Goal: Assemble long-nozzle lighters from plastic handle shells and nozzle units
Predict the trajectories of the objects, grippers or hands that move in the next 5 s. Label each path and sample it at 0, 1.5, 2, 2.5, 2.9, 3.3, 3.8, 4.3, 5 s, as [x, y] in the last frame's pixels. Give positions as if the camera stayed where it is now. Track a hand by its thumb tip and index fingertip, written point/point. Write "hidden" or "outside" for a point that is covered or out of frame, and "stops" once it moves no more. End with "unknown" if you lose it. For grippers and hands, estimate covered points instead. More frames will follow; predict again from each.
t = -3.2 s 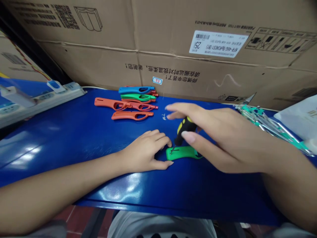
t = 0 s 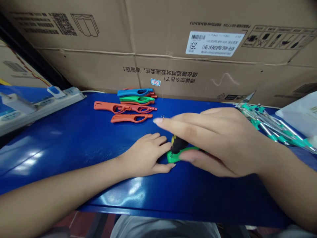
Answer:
black and yellow screwdriver: [178, 143] [179, 143] [183, 145] [178, 144] [178, 138] [177, 139] [178, 150] [178, 141] [177, 152]
green long-nozzle lighter: [178, 155] [182, 155] [172, 157] [181, 156] [186, 154] [184, 153] [171, 159] [177, 157] [168, 158]
right hand: [179, 157]/[161, 129] [181, 145]/[164, 136] [179, 159]/[170, 137] [186, 150]/[164, 133] [188, 139]/[165, 125] [190, 140]/[162, 125] [184, 154]/[162, 140] [181, 144]/[166, 129] [179, 156]/[166, 141]

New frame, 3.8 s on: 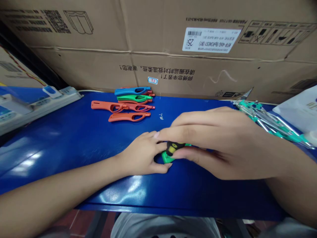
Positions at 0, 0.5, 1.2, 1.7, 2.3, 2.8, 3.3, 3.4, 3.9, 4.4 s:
black and yellow screwdriver: [173, 147] [173, 138] [172, 149] [175, 135] [170, 150] [173, 138] [173, 148] [172, 150] [171, 153] [178, 138]
green long-nozzle lighter: [169, 157] [175, 154] [166, 156] [166, 155] [165, 154] [174, 153] [169, 155] [165, 155] [164, 155] [167, 158]
right hand: [179, 150]/[158, 138] [175, 141]/[162, 126] [174, 153]/[161, 139] [183, 142]/[161, 129] [169, 153]/[156, 138] [174, 144]/[158, 130] [179, 151]/[155, 142] [173, 155]/[161, 145] [169, 159]/[158, 143] [178, 149]/[148, 153]

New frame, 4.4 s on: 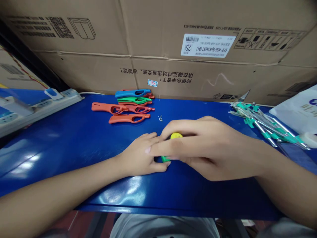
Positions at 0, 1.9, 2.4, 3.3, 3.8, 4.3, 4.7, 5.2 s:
black and yellow screwdriver: [176, 138] [229, 126] [251, 127] stops
green long-nozzle lighter: [166, 159] [178, 141] [177, 139] [180, 102] stops
red handle shell half: [129, 118] [129, 118] [129, 118] [129, 118] [129, 118] [138, 116] [133, 118] [131, 116]
left hand: [169, 162]/[170, 152] [156, 148]/[159, 141] [160, 144]/[164, 136] [151, 137]/[156, 132] [151, 135]/[157, 131] [137, 126]/[142, 117] [126, 125]/[134, 115] [123, 121]/[129, 115]
right hand: [176, 150]/[148, 154] [238, 131]/[234, 128] [185, 147]/[182, 136] [185, 106]/[183, 101] [189, 105]/[184, 103] [206, 110]/[205, 106] [222, 119]/[224, 114] [225, 116]/[228, 110]

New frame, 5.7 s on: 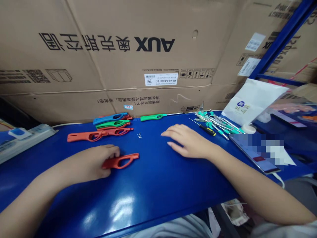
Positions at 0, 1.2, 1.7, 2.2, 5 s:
red handle shell half: [118, 162] [157, 160] [161, 146] [156, 174] [160, 166]
red handle shell half: hidden [156, 163] [154, 157] [153, 155] [161, 148]
left hand: [105, 167]/[116, 165] [147, 167]/[151, 153] [144, 162]/[147, 148] [144, 161]/[149, 150] [157, 168]/[166, 158]
right hand: [169, 144]/[162, 136] [163, 169]/[161, 158] [167, 142]/[165, 147] [165, 163]/[162, 161] [211, 113]/[212, 112]

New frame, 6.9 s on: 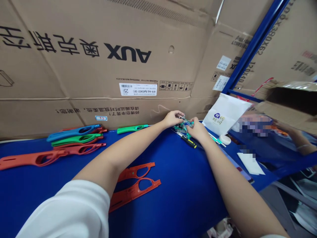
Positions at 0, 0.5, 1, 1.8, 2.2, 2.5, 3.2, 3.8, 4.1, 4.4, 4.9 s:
red handle shell half: [132, 192] [132, 192] [132, 192] [140, 189] [139, 188] [137, 184] [132, 184] [134, 185] [134, 185] stops
metal nozzle unit with wires: [190, 123] [189, 121] [195, 117] [162, 139] [156, 154] [155, 150] [139, 171] [143, 185] [143, 184] stops
right hand: [186, 125]/[189, 123] [185, 124]/[187, 121] [193, 116]/[191, 122] [164, 142]/[160, 145] [157, 155]/[153, 149] [156, 152]/[158, 152] [143, 175]/[144, 174] [146, 187]/[145, 186] [148, 187]/[145, 186] [148, 185]/[146, 186] [150, 185]/[148, 184]

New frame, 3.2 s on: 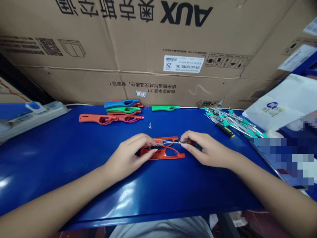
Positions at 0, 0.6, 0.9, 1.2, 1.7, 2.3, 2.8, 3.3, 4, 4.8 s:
metal nozzle unit with wires: [180, 142] [183, 154] [183, 154] [183, 153] [183, 154] [183, 151] [184, 154] [184, 154] [182, 156] [179, 157]
left hand: [155, 150]/[156, 148] [156, 152]/[161, 147] [159, 155]/[164, 153] [157, 156]/[163, 154] [157, 155]/[162, 152] [157, 155]/[162, 151] [160, 157]/[164, 153] [160, 156]/[164, 154] [162, 158]/[165, 156] [163, 159]/[164, 156]
right hand: [184, 146]/[183, 146] [186, 157]/[184, 156] [186, 157]/[183, 156] [186, 156]/[183, 157] [187, 156]/[185, 156] [188, 153]/[188, 154] [189, 155]/[189, 156] [187, 154]/[189, 157] [182, 153]/[185, 157] [177, 164]/[171, 163]

